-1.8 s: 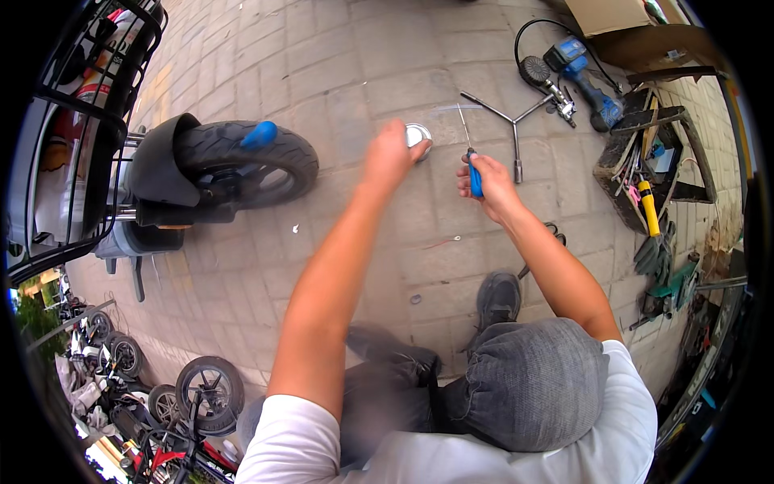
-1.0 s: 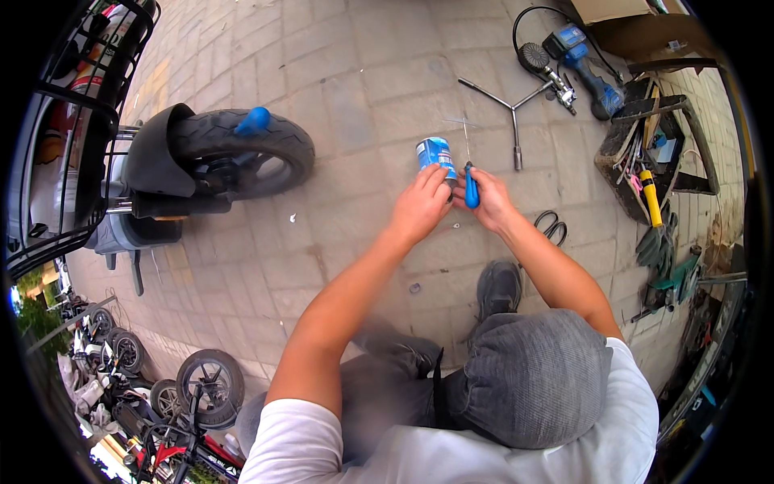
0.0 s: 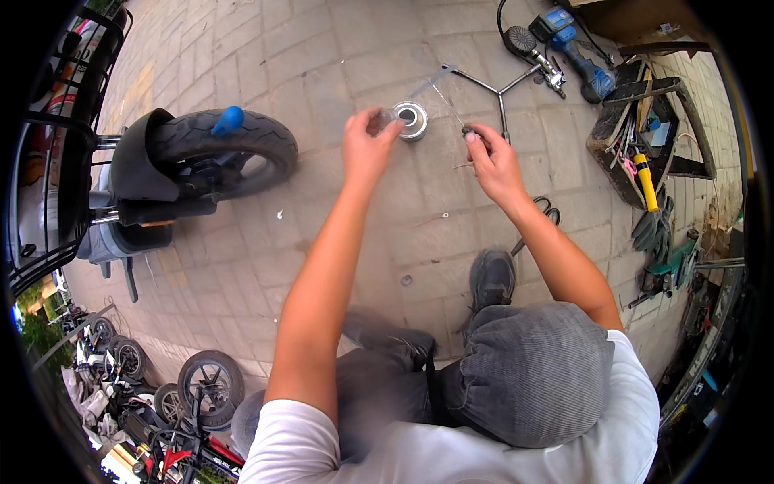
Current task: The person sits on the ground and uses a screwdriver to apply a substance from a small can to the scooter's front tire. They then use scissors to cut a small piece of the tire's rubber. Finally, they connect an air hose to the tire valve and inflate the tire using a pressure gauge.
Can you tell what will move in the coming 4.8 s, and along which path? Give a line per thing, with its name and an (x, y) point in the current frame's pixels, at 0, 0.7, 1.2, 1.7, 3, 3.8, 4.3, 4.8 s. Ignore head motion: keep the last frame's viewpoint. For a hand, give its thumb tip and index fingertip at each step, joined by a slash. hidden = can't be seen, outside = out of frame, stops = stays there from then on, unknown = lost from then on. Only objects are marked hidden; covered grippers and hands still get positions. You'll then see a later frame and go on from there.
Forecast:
silver can cap with brush: (387, 117) (352, 127) (352, 118) (358, 113) (361, 121) (357, 123) (362, 117) (364, 122)
blue-handled tire plug insertion tool: (469, 132) (465, 150) (455, 154) hidden (460, 151) (470, 157) (464, 161) (469, 156)
left hand: (401, 124)/(378, 115) (359, 126)/(348, 124) (360, 118)/(345, 117) (367, 114)/(352, 111) (371, 122)/(355, 121) (367, 124)/(354, 125) (371, 118)/(354, 116) (373, 123)/(357, 123)
right hand: (468, 137)/(468, 132) (458, 151)/(461, 141) (449, 154)/(452, 146) unknown

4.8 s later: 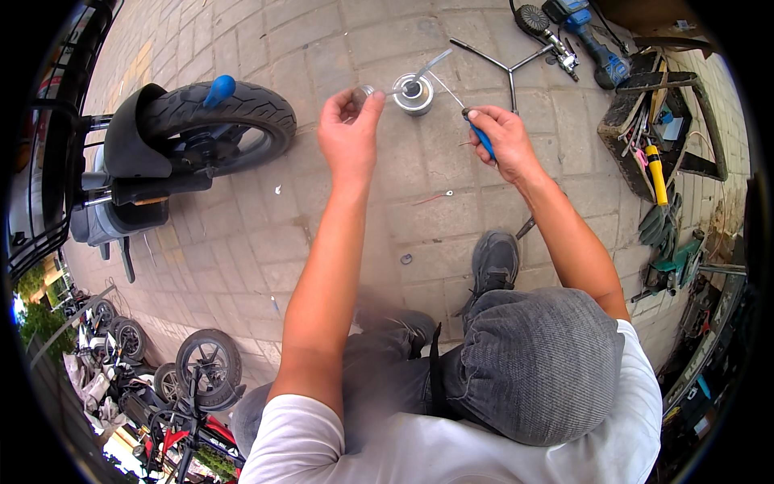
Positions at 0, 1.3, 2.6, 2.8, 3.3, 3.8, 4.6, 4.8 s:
silver can cap with brush: (368, 92) (359, 97) (364, 75) (366, 74) (361, 86) (366, 87) (360, 91) (359, 89)
left hand: (377, 93)/(360, 93) (369, 96)/(355, 98) (374, 75)/(357, 74) (376, 74)/(359, 73) (371, 85)/(357, 87) (377, 87)/(359, 86) (371, 88)/(356, 89) (370, 87)/(354, 89)
right hand: (471, 112)/(466, 117) (482, 111)/(474, 123) (462, 115)/(452, 138) (461, 115)/(451, 137) unknown

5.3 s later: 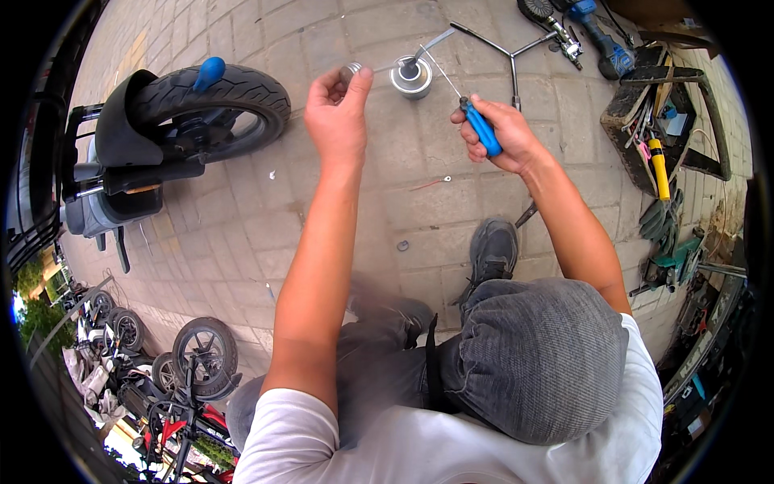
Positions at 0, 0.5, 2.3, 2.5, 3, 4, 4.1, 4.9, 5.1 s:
silver can cap with brush: (354, 70) (361, 71) hidden hidden (411, 71) stops
blue-handled tire plug insertion tool: (479, 126) (488, 116) (324, 28) (341, 18) (600, 214) (514, 75) (416, 39) (329, 25) (312, 33)
blue-handled awl: (209, 73) (209, 73) (224, 78) (228, 71) (634, 188) hidden hidden hidden hidden
left hand: (366, 69)/(350, 71) (374, 72)/(355, 73) (191, 75)/(203, 73) (197, 72)/(209, 70) (192, 79)/(203, 78) (177, 85)/(196, 80) (177, 86)/(197, 80) (181, 83)/(202, 80) (182, 82)/(204, 78)
right hand: (474, 94)/(456, 119) (488, 87)/(465, 109) (224, 76)/(238, 70) (232, 63)/(248, 62) (644, 200)/(632, 194) (490, 81)/(478, 66) (348, 66)/(350, 38) (236, 69)/(245, 53) (233, 74)/(237, 59)

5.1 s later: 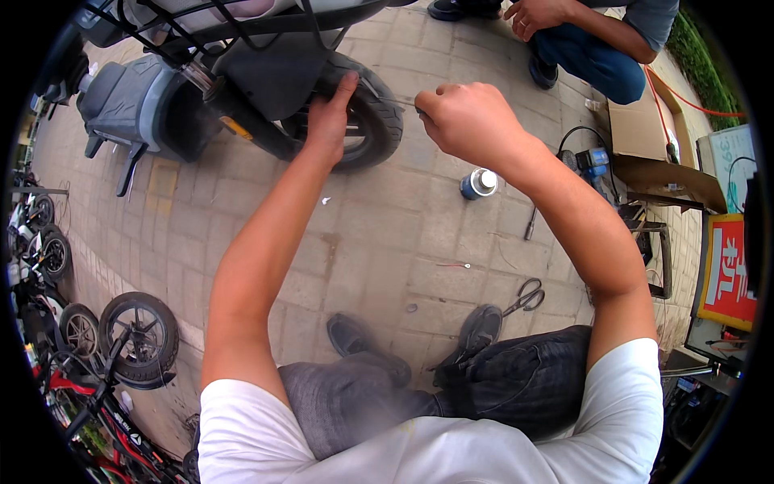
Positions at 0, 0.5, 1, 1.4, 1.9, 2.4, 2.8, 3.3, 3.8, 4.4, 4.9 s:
blue-handled tire plug insertion tool: (421, 108) (411, 105) (426, 102) (406, 100) (441, 110) (447, 114) (438, 124) (375, 159) (375, 159) (375, 159) (414, 162)
black metal scissors: (524, 299) (524, 299) (524, 299) (524, 299) (524, 299) (524, 299) (524, 299) (524, 299) (524, 299) (524, 299) (529, 320)
left hand: (352, 75)/(352, 85) (351, 75)/(351, 84) (351, 78)/(349, 84) (352, 77)/(351, 83) (349, 79)/(347, 85) (346, 80)/(346, 90) (326, 94)/(330, 105) (365, 271)/(353, 278) (387, 270)/(383, 279) (406, 246)/(408, 235) (382, 171)/(390, 162)
right hand: (432, 116)/(434, 106) (414, 110)/(416, 102) (422, 108)/(423, 97) (401, 103)/(407, 96) (436, 116)/(436, 104) (451, 122)/(449, 110) (465, 142)/(465, 127) (580, 304)/(578, 304) (570, 262)/(577, 254) (530, 306)/(528, 298) (541, 321)/(542, 315)

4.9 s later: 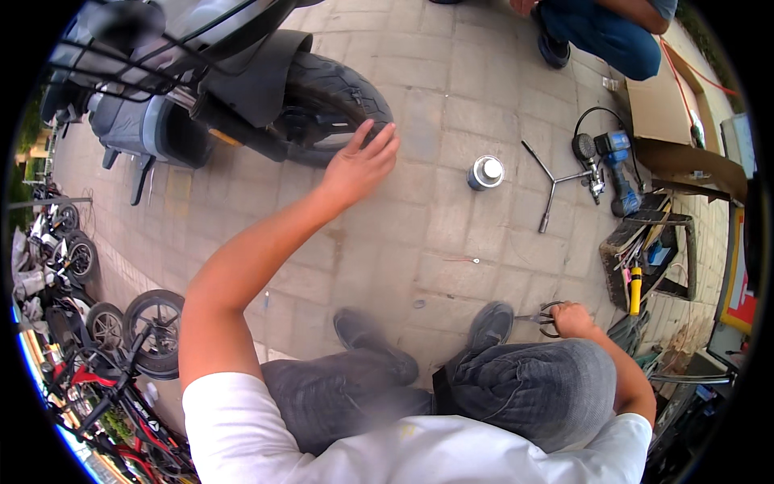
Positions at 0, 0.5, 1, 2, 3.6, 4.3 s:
blue-handled tire plug insertion tool: (399, 156) (450, 161) (396, 55) (375, 34) (361, 29) (358, 29)
black metal scissors: (544, 318) (572, 309) (436, 141) (390, 90) (393, 99) (392, 105)
left hand: (377, 165)/(385, 156) (425, 156)/(448, 140) (386, 63)/(411, 32) (373, 44)/(397, 18) (357, 35)/(375, 7) (353, 41)/(363, 10)
right hand: (557, 320)/(558, 313) (574, 324)/(568, 297) (441, 158)/(439, 130) (397, 102)/(382, 78) (390, 109)/(381, 79) (389, 116)/(380, 86)

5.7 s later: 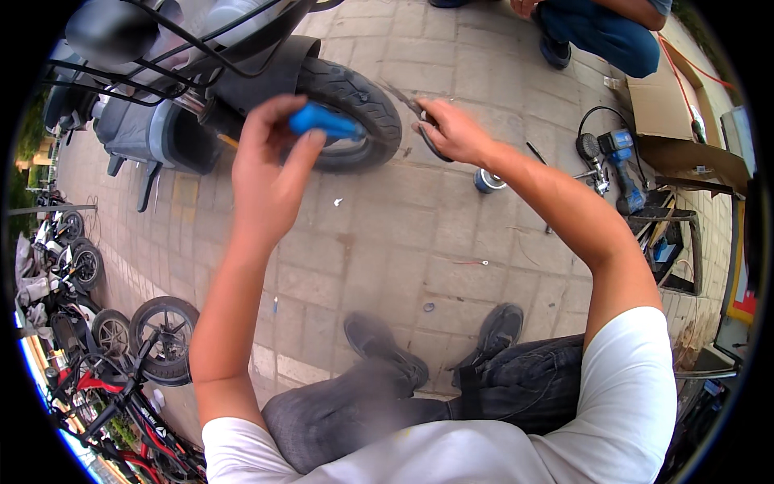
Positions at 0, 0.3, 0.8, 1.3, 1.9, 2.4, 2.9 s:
blue-handled tire plug insertion tool: (327, 122) (317, 213) (324, 208) (324, 213) (347, 186) (353, 224) (352, 224)
black metal scissors: (421, 119) (399, 117) (422, 142) (383, 179) (417, 183) (400, 185) (400, 188)
left hand: (315, 135)/(298, 103) (307, 222)/(293, 212) (311, 218)/(320, 222) (313, 226)/(323, 225) (344, 200)/(355, 198) (349, 242)/(360, 232) (350, 238)/(359, 234)
right hand: (414, 125)/(416, 101) (395, 114)/(410, 110) (424, 120)/(412, 136) (401, 164)/(383, 168) (412, 180)/(415, 178) (397, 199)/(411, 177) (395, 199)/(406, 179)

